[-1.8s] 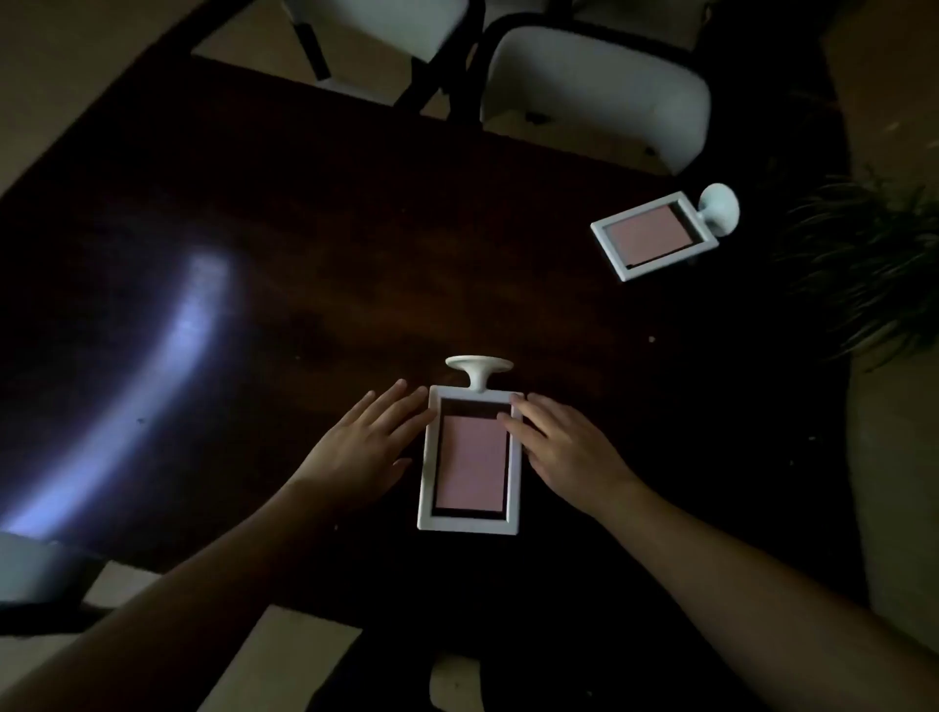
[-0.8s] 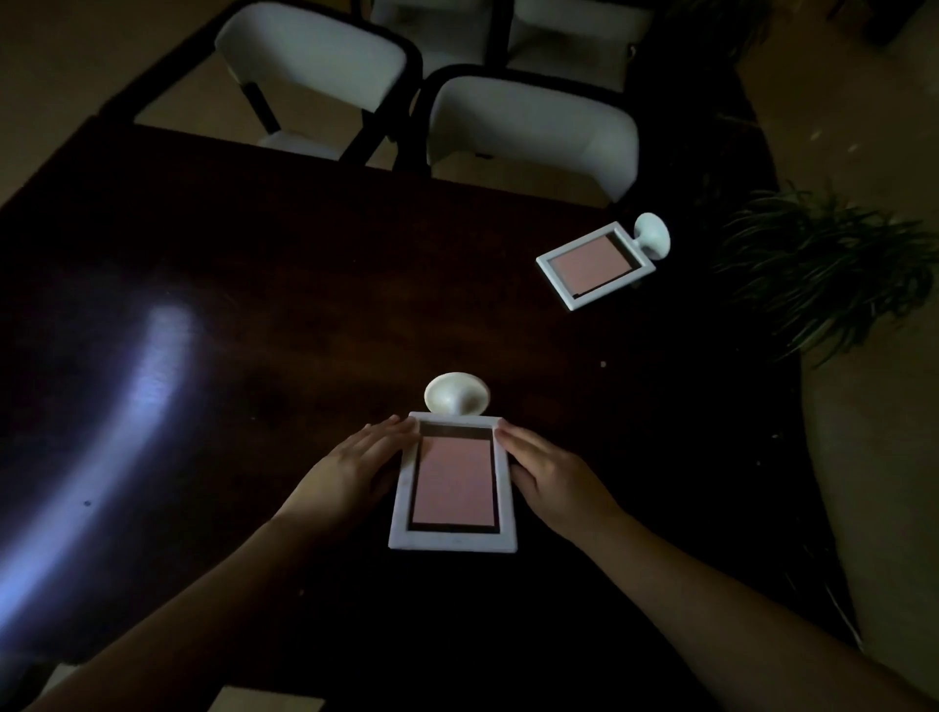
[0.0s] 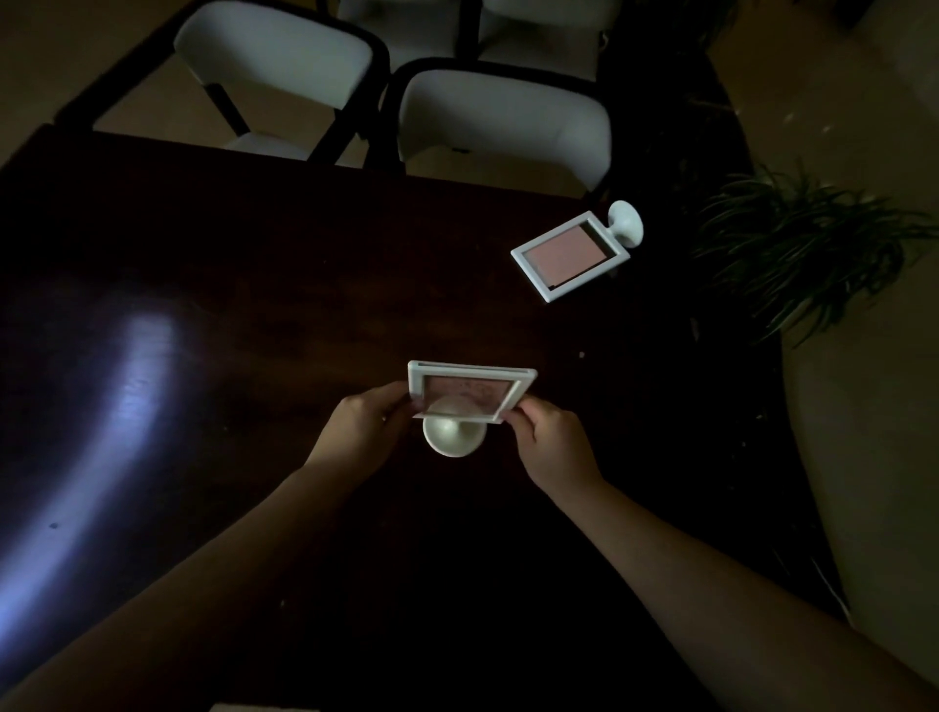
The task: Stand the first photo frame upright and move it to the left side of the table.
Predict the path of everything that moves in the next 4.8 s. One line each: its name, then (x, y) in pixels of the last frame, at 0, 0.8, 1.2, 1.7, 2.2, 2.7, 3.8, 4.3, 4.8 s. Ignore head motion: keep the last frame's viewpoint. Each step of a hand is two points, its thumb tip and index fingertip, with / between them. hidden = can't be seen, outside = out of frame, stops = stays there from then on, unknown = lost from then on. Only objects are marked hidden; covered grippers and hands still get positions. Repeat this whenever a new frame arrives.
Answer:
white photo frame with pink card: (467, 398) (465, 395) (462, 394) (451, 394) (405, 386) (338, 378) (126, 339) (59, 307) outside
left hand: (418, 403)/(425, 401) (424, 479)/(400, 424) (471, 503)/(443, 437) (477, 501)/(450, 443) (436, 490)/(412, 438) (349, 483)/(333, 431) (147, 448)/(138, 398) (75, 417)/(72, 367) (24, 384)/(19, 337)
right hand: (508, 410)/(504, 409) (500, 464)/(502, 430) (505, 484)/(485, 431) (496, 480)/(476, 433) (460, 472)/(437, 427) (365, 466)/(364, 423) (174, 431)/(175, 390) (103, 402)/(114, 363) (49, 369)/(60, 332)

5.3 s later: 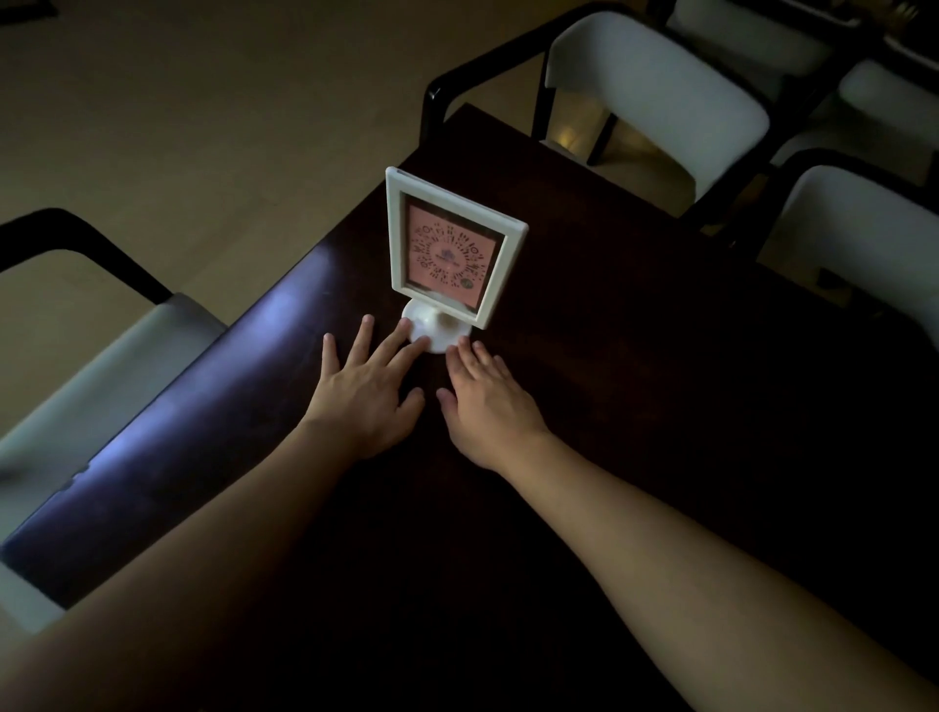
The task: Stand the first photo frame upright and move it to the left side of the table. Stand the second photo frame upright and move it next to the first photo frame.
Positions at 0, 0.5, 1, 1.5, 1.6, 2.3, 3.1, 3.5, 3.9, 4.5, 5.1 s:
white photo frame with pink card: (448, 258) (407, 233) (397, 236) stops
white photo frame with pink and green card: outside outside outside outside outside outside outside outside (935, 509) (819, 490) (790, 481)
left hand: (422, 387)/(423, 328) (399, 371)/(393, 313) (424, 389)/(402, 323) (663, 493)/(636, 394) (754, 526)/(723, 418) outside outside outside outside (893, 671)/(872, 585) (880, 659)/(862, 563)
right hand: (442, 386)/(453, 341) (417, 360)/(428, 316) (488, 406)/(497, 355) (747, 539)/(774, 467) (844, 568)/(877, 493) outside outside outside outside outside (935, 658)/(903, 611)

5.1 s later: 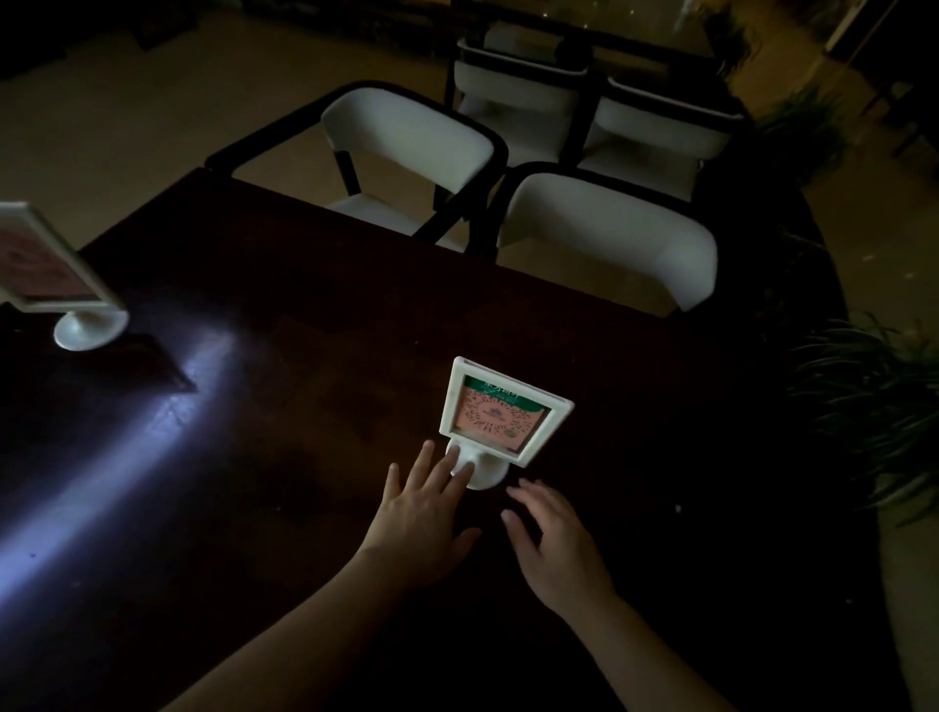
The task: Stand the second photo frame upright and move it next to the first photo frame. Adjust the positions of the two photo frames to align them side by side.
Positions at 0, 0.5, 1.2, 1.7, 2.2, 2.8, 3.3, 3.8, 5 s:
white photo frame with pink and green card: (499, 418) (471, 411) (350, 387) (298, 391) (260, 377) (203, 339) (187, 314) (176, 296) (28, 282)
left hand: (480, 527)/(468, 454) (455, 520)/(442, 460) (323, 499)/(319, 445) (258, 512)/(260, 448) (223, 504)/(226, 441) (152, 457)/(162, 403) (133, 424)/(142, 376) (116, 402)/(132, 363) outside
right hand: (508, 511)/(508, 486) (460, 498)/(464, 465) (332, 493)/(345, 453) (306, 492)/(303, 452) (275, 477)/(262, 437) (202, 440)/(198, 401) (182, 416)/(179, 380) (163, 401)/(169, 365) (0, 222)/(35, 190)

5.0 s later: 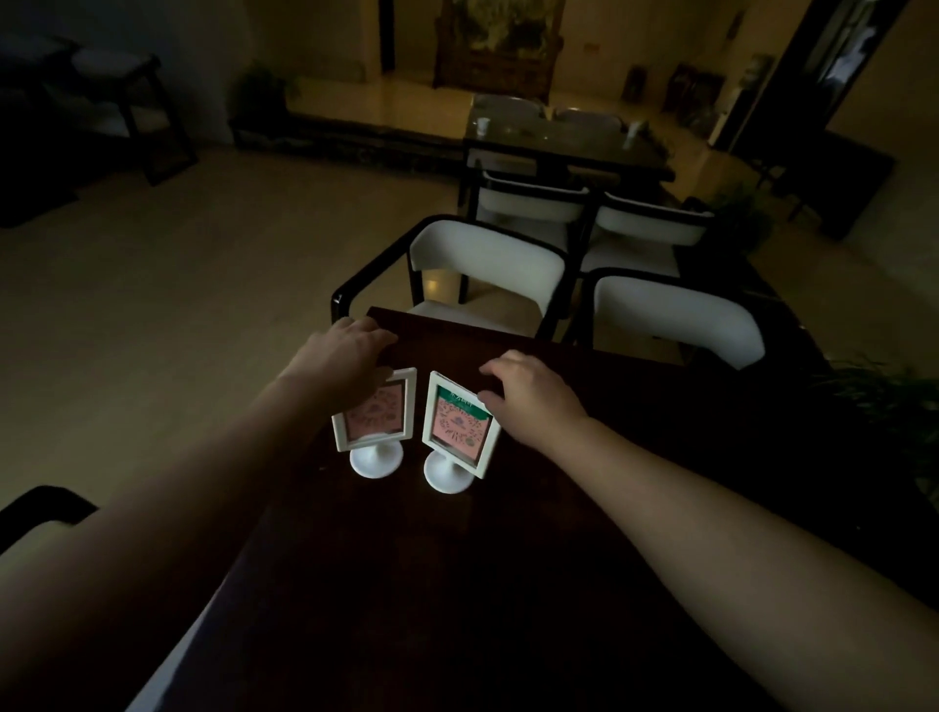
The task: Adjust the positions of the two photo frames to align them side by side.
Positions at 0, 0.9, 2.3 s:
left hand: (389, 366)/(394, 328) (387, 368)/(403, 366) (385, 375)/(402, 371)
right hand: (481, 389)/(482, 363) (465, 380)/(460, 380) (461, 379)/(452, 381)

